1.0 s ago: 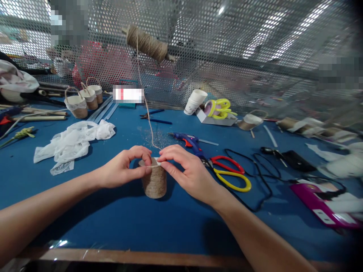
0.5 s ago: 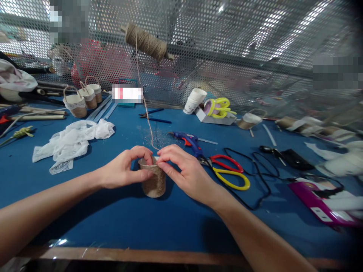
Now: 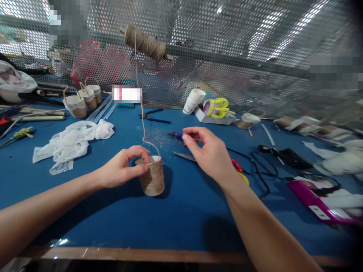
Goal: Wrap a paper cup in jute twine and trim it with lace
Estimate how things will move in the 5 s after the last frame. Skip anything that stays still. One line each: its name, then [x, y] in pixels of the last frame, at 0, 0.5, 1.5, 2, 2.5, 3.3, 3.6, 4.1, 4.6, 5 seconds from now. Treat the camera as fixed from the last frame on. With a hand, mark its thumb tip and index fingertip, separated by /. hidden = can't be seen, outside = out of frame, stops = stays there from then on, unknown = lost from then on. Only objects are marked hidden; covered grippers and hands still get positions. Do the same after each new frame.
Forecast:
twine-wrapped paper cup: [151, 177] [149, 173] [146, 162] stops
blue hot glue gun: [179, 136] [188, 135] [187, 163] [186, 168] [187, 167] [187, 166] [187, 167] [188, 163] stops
left hand: [148, 167]/[146, 169] [144, 162]/[141, 164] [142, 154]/[140, 156] stops
right hand: [183, 139]/[181, 136] [189, 143]/[189, 141] [177, 170]/[175, 174] [178, 172]/[174, 171] [179, 172]/[175, 172] [179, 171]/[177, 177] [179, 171]/[179, 181] stops

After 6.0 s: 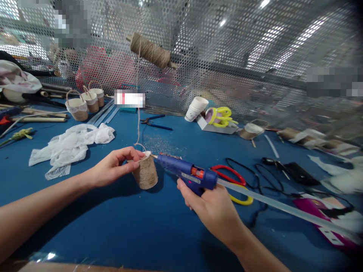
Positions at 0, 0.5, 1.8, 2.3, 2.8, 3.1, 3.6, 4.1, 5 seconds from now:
twine-wrapped paper cup: [145, 172] [145, 171] [146, 186] [147, 192] [147, 196] [147, 196] [152, 184] stops
blue hot glue gun: [188, 172] [190, 140] [182, 146] stops
strand of jute twine: [138, 127] [138, 127] [154, 128] [153, 131] [152, 131] [151, 131] [151, 131] [148, 132] [139, 126]
left hand: [142, 162]/[136, 166] [140, 163]/[136, 166] [141, 173]/[137, 175] [141, 177]/[139, 180] [139, 178]/[139, 180] [140, 176]/[139, 179] [138, 161]/[138, 158] [153, 181]/[152, 174] [145, 171]/[144, 173]
right hand: [180, 181]/[178, 189] [187, 143]/[188, 152] [165, 163]/[168, 167] [163, 165]/[166, 171] [162, 167]/[165, 173] [161, 168]/[166, 173] [163, 167]/[166, 170] [158, 170]/[161, 173] [170, 160]/[163, 160]

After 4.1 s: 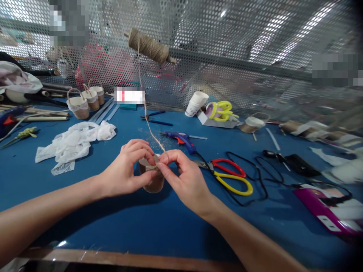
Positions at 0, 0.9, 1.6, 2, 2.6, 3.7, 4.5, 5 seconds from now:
twine-wrapped paper cup: [153, 176] [152, 177] [154, 187] [146, 166] [145, 164] [144, 160] stops
blue hot glue gun: [182, 139] [182, 139] [182, 139] [181, 139] [200, 153] [181, 172] [184, 169] [189, 167]
strand of jute twine: [149, 127] [139, 121] stops
left hand: [155, 173]/[154, 167] [147, 164]/[146, 166] [143, 169]/[144, 171] [140, 159]/[139, 159] [138, 154]/[137, 156] stops
right hand: [160, 163]/[163, 166] [171, 154]/[165, 154] [176, 148]/[170, 148] [182, 139]/[184, 136] [182, 162]/[179, 166] [172, 177]/[171, 180] [174, 174]/[174, 180] [177, 177]/[172, 179]

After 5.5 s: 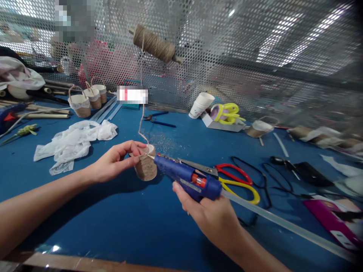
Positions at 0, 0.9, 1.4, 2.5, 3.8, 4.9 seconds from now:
twine-wrapped paper cup: [145, 164] [145, 163] [145, 163] [145, 163] [143, 182] [146, 198]
blue hot glue gun: [188, 178] [191, 168] [191, 172] [189, 164] [185, 145] [185, 145]
strand of jute twine: [141, 122] [141, 122] [141, 122] [141, 122] [161, 117] [166, 120]
left hand: [141, 157]/[136, 161] [141, 156]/[136, 161] [140, 156]/[137, 160] [140, 156]/[135, 161] [143, 168]/[136, 170] [137, 175]/[137, 176]
right hand: [177, 190]/[169, 188] [179, 176]/[178, 185] [177, 179]/[175, 187] [178, 172]/[180, 183] [161, 157]/[166, 166] [166, 175]/[158, 173]

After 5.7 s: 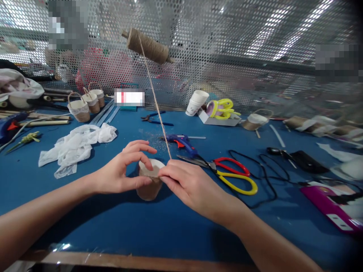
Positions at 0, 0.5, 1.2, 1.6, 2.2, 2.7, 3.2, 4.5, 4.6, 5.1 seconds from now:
twine-wrapped paper cup: [150, 181] [149, 182] [147, 184] [148, 185] [144, 165] stops
blue hot glue gun: [181, 142] [181, 142] [181, 142] [181, 142] [181, 142] [181, 142] [192, 132] stops
scissors with red and yellow handles: [220, 169] [220, 169] [220, 169] [220, 169] [220, 169] [206, 165] [216, 169] [206, 151] [201, 150] [190, 165]
strand of jute twine: [161, 121] [159, 122] [166, 122] [155, 123] [139, 120] stops
left hand: [152, 182]/[151, 172] [153, 179]/[149, 182] [145, 168]/[140, 172] [149, 173]/[145, 177] [142, 160]/[137, 164] [141, 155]/[134, 158] [140, 156]/[134, 159] [142, 152]/[136, 154] [141, 152]/[135, 155] [139, 148]/[134, 155]
right hand: [164, 176]/[159, 181] [161, 179]/[157, 184] [169, 170]/[162, 168] [157, 177]/[154, 172] [189, 143]/[190, 139] [201, 161]/[202, 159] [197, 141]/[199, 136] [197, 159]/[189, 149] [188, 162]/[183, 147] [180, 181]/[182, 163]

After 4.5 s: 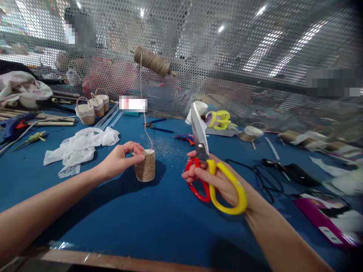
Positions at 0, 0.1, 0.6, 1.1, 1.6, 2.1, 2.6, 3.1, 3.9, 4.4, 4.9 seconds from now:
twine-wrapped paper cup: [145, 165] [145, 165] [145, 167] [147, 174] [145, 179] [144, 181] [144, 181] [144, 180] [147, 181] stops
scissors with red and yellow handles: [204, 159] [199, 157] [189, 172] [182, 173] [178, 172] [177, 173] [178, 175] [185, 172] [200, 178] stops
left hand: [144, 156]/[138, 158] [144, 156]/[138, 159] [142, 153]/[136, 159] [144, 162]/[144, 165] [145, 169]/[148, 166] [143, 169]/[147, 165] [143, 167]/[146, 166] [143, 166]/[144, 168] [150, 176]/[149, 172] [149, 170]/[146, 175] [149, 172]/[147, 176]
right hand: [196, 166]/[189, 156] [188, 168]/[183, 154] [178, 186]/[181, 169] [174, 187]/[177, 171] [169, 184]/[172, 169] [169, 185]/[172, 172] [169, 185]/[173, 175] [187, 177]/[183, 165] [154, 168]/[156, 175] [154, 171]/[154, 173] [154, 171]/[155, 177]

